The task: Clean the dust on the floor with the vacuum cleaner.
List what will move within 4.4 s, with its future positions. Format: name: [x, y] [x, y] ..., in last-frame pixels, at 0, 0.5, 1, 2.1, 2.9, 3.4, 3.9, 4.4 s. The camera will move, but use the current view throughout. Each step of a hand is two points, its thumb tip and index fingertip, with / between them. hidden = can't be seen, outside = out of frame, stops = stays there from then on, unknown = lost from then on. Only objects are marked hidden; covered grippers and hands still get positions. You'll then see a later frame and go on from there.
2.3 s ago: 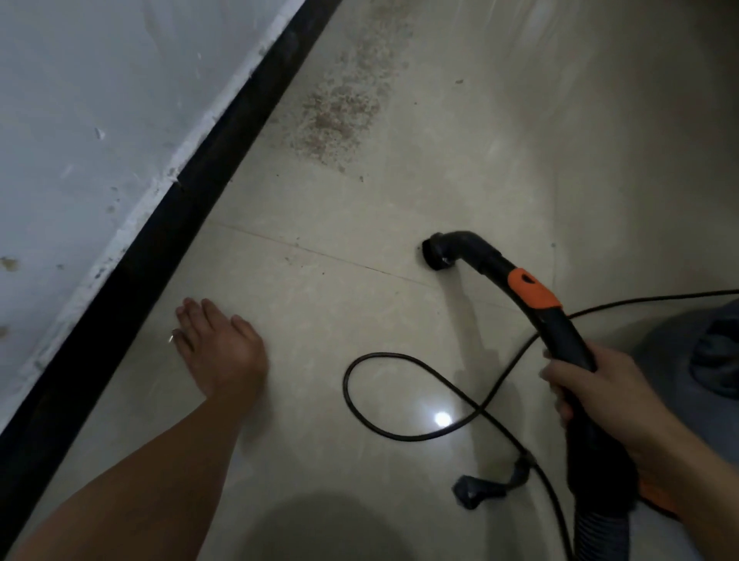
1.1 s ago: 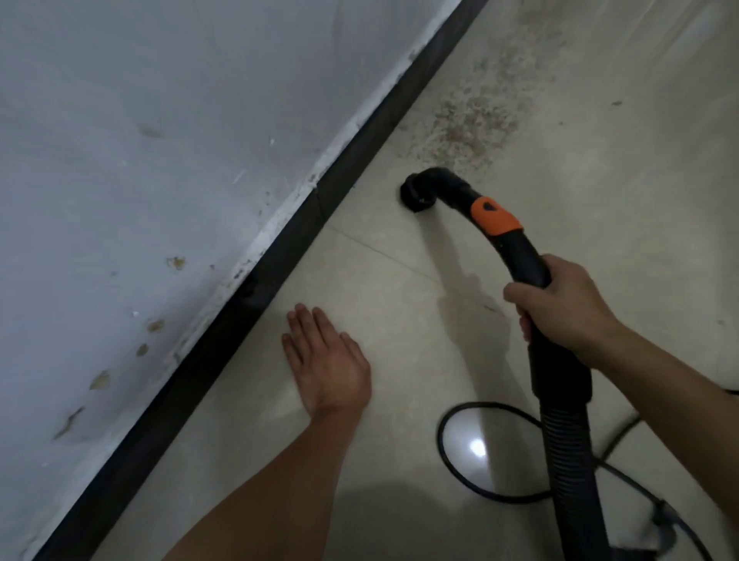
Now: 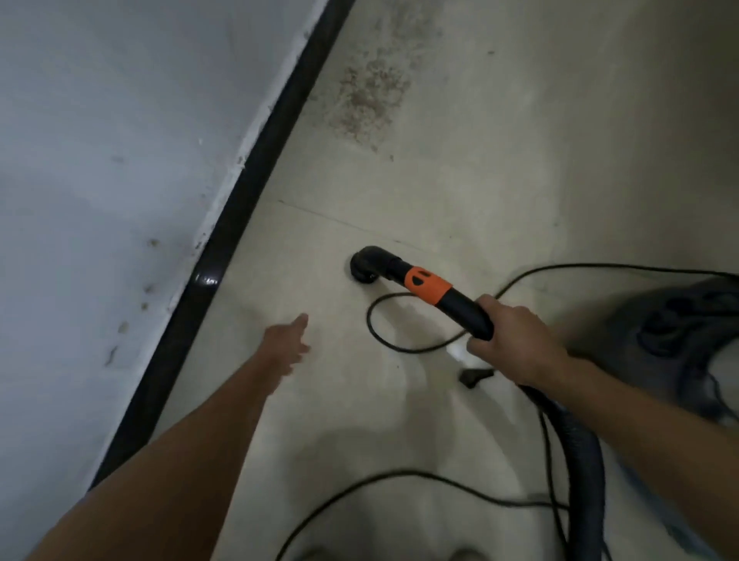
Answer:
black vacuum hose wand with orange collar and brush nozzle: [427, 286] outside hidden outside outside outside outside [512, 53]
grey and orange vacuum cleaner canister: [676, 370] [676, 370] outside outside outside [692, 163] stops
left hand: [306, 315]/[304, 337] [722, 298]/[722, 325] unknown
right hand: [471, 343]/[479, 324] outside unknown

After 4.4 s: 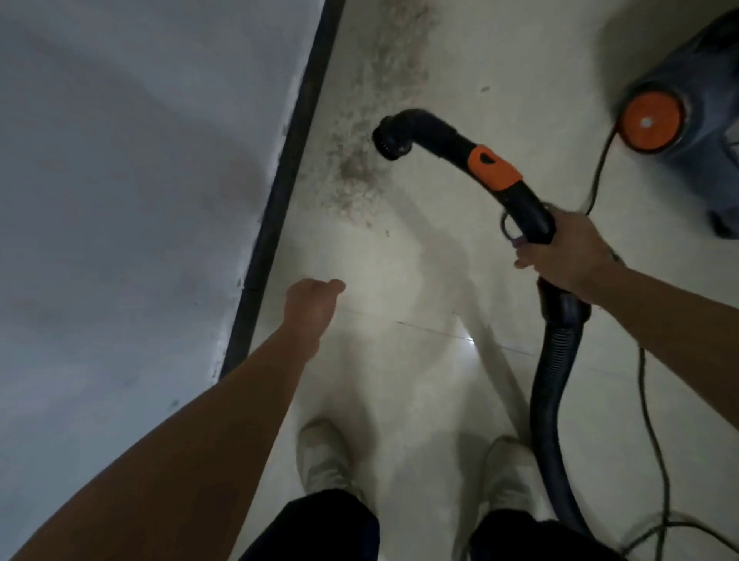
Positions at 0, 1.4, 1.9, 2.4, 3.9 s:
black vacuum hose wand with orange collar and brush nozzle: [495, 170] [425, 240] [384, 214] [362, 207] [408, 98]
left hand: [343, 285]/[338, 294] [318, 294]/[307, 277] [317, 293]/[307, 275] [314, 293]/[306, 274] [326, 250]/[317, 233]
right hand: [516, 254]/[521, 234] [437, 285]/[444, 280] [402, 254]/[409, 249] [384, 248]/[389, 240] [424, 143]/[435, 134]

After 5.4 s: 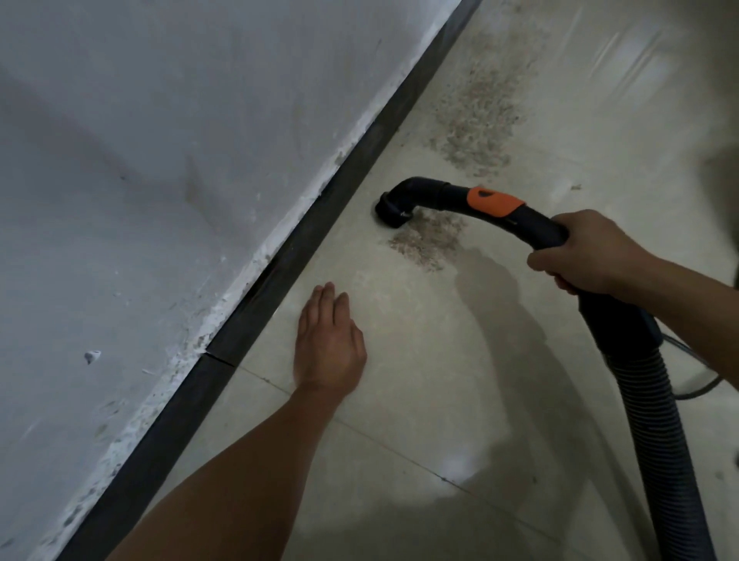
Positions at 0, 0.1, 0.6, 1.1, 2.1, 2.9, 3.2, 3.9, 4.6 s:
black vacuum hose wand with orange collar and brush nozzle: [495, 205] [488, 209] [547, 201] [599, 219] [499, 246] [459, 148] [444, 221] [635, 263] [645, 260]
left hand: [347, 325]/[339, 299] [347, 322]/[340, 299] [347, 326]/[340, 301] [346, 325]/[339, 301] [347, 325]/[341, 304] [346, 324]/[340, 300] [346, 327]/[340, 300] [401, 242]/[385, 225] [411, 245]/[389, 225]
right hand: [530, 265]/[539, 257] [528, 268]/[536, 259] [581, 264]/[593, 259] [637, 285]/[651, 278] [545, 307]/[553, 297] [454, 200]/[470, 193] [470, 283]/[479, 274] [641, 334]/[659, 332] [635, 329]/[654, 321]

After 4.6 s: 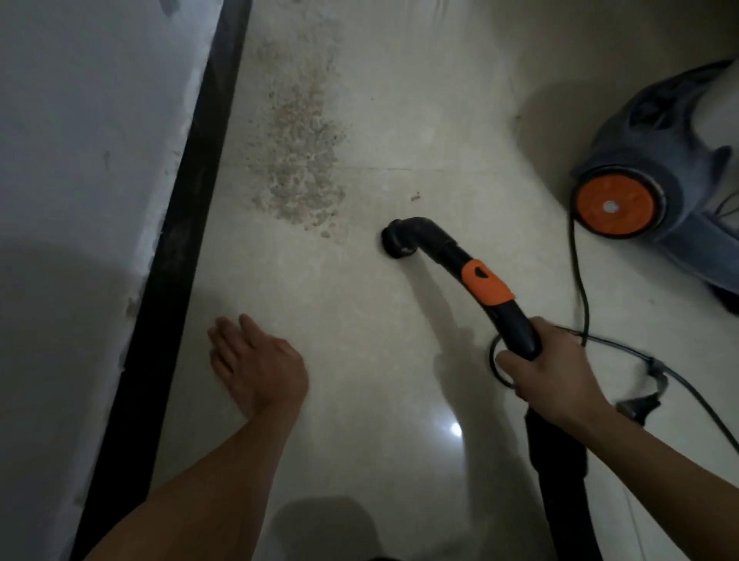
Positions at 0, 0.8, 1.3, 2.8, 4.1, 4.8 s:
black vacuum hose wand with orange collar and brush nozzle: [487, 285] [457, 161] [365, 85] [313, 75] [406, 102] [326, 103]
left hand: [272, 345]/[242, 325] [267, 323]/[245, 311] [260, 269]/[229, 264] [262, 265]/[227, 262] stops
right hand: [502, 357]/[513, 348] [481, 213]/[488, 204] [388, 131]/[394, 122] [349, 113]/[354, 104] [444, 145]/[444, 137] [368, 142]/[369, 133]

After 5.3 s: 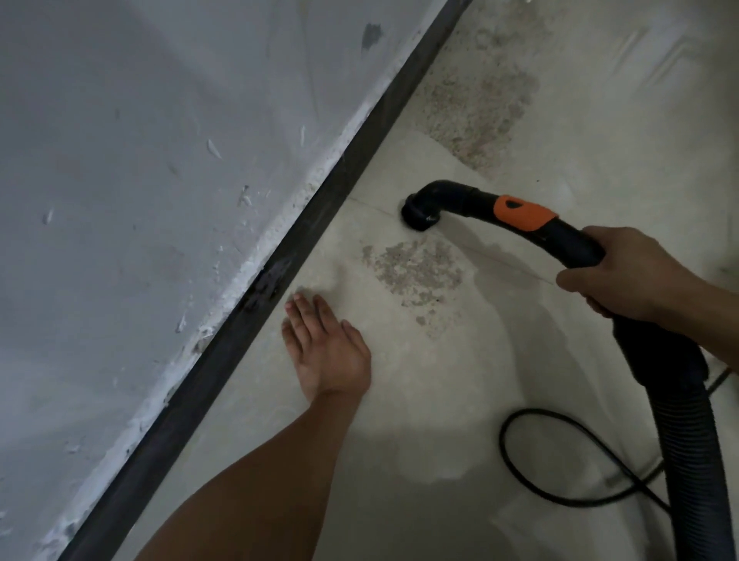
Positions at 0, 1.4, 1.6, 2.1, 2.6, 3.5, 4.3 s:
black vacuum hose wand with orange collar and brush nozzle: [524, 215] [629, 373] [630, 358] [583, 335] [522, 308] [471, 249] [635, 209]
left hand: [342, 324]/[311, 301] [340, 328]/[310, 301] [337, 329]/[311, 303] [338, 328]/[310, 301] [339, 328]/[310, 301] [335, 327]/[308, 302] [396, 237]/[385, 207]
right hand: [560, 280]/[567, 267] [679, 470]/[690, 453] [658, 450]/[673, 439] [618, 423]/[634, 410] [563, 382]/[570, 369] [514, 310]/[520, 294] [663, 275]/[677, 268]

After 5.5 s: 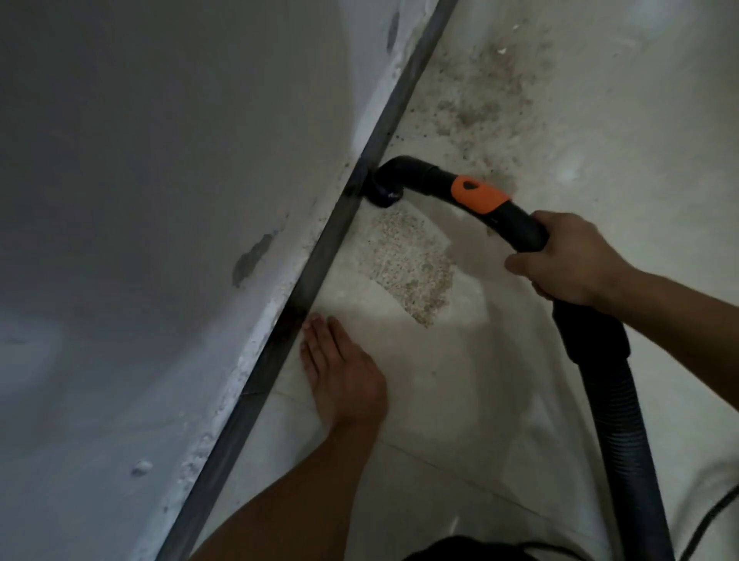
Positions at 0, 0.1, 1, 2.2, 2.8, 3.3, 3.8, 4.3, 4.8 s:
black vacuum hose wand with orange collar and brush nozzle: [480, 197] [476, 212] [519, 261] [600, 314] [527, 339] [648, 305] [658, 248] [534, 88] [504, 144]
left hand: [353, 353]/[326, 324] [354, 353]/[327, 325] [359, 347]/[330, 324] [368, 364]/[333, 325] [367, 367]/[333, 327] [389, 303]/[375, 289] [399, 278]/[378, 253] [402, 272]/[377, 246] [401, 271]/[376, 244]
right hand: [510, 263]/[518, 248] [512, 278]/[520, 263] [563, 333]/[570, 320] [656, 408]/[667, 397] [567, 427]/[579, 415] [645, 390]/[663, 385] [650, 328]/[661, 319] [536, 152]/[546, 141] [534, 209]/[538, 195]

